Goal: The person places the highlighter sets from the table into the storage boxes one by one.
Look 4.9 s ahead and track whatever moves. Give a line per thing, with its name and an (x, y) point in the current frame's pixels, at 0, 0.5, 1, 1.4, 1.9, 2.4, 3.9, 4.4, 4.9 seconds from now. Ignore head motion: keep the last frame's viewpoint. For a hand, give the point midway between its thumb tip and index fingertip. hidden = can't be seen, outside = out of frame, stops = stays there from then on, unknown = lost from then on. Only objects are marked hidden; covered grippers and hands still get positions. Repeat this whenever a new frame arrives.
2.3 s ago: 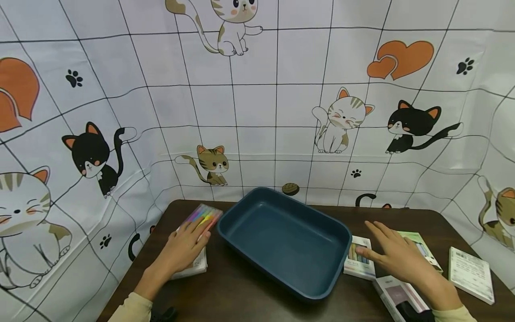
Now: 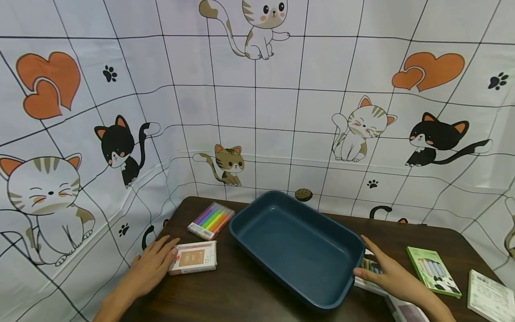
white and peach highlighter box: (193, 258) (193, 258) (193, 258) (193, 258) (193, 258) (193, 258) (191, 259) (193, 263) (195, 270)
left hand: (177, 243) (179, 243) (191, 251) (191, 249) (186, 247) (182, 249) (182, 251) (184, 255) (187, 262)

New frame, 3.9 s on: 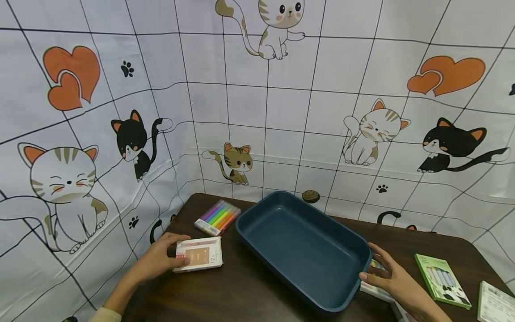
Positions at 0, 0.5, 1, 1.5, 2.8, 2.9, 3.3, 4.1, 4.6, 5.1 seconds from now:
white and peach highlighter box: (199, 255) (200, 259) (202, 266) (202, 267) (260, 242) (264, 242) (278, 237) (299, 248) (308, 254) (318, 263)
left hand: (189, 247) (191, 251) (194, 258) (194, 257) (252, 230) (255, 230) (270, 225) (289, 233) (299, 240) (309, 247)

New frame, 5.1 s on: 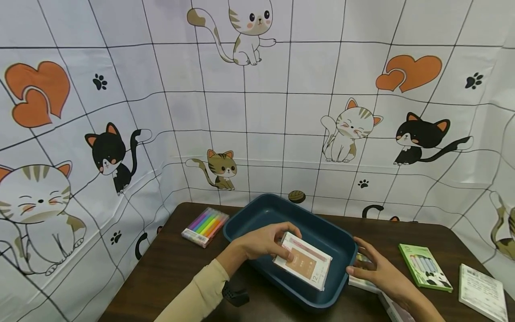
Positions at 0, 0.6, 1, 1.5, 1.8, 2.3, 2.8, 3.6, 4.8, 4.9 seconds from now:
white and peach highlighter box: (303, 261) (303, 269) (305, 274) stops
left hand: (294, 246) (295, 253) (298, 249) (296, 244) (289, 239) (268, 231) (249, 224) (230, 217) (194, 209) (193, 208)

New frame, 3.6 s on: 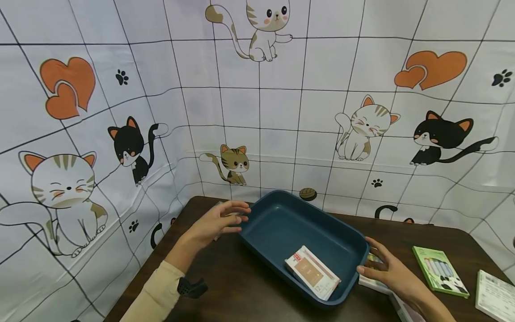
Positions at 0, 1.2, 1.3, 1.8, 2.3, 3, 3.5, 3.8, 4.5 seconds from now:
left hand: (242, 212) (207, 203) (206, 202) (200, 208) (200, 212) (209, 217) (211, 221) stops

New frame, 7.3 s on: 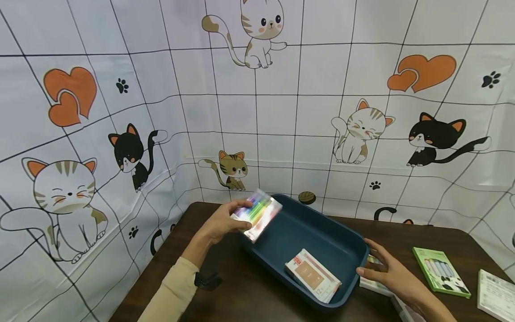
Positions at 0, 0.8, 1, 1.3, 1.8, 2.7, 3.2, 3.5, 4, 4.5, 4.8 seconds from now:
clear pack of rainbow highlighters: (257, 215) (273, 222) (274, 223) (284, 228) (289, 231) (287, 233) (286, 238) stops
left hand: (249, 215) (265, 221) (267, 222) (275, 226) (281, 229) (279, 229) (270, 216) (271, 216) (259, 215) (253, 212) (242, 213)

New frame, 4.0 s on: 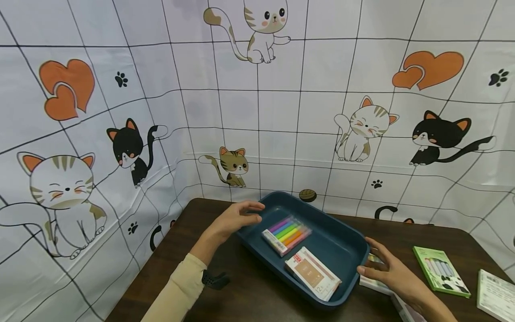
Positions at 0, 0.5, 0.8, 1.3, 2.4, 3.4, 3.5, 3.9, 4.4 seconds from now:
left hand: (260, 212) (253, 210) (242, 210) (235, 213) (235, 217) stops

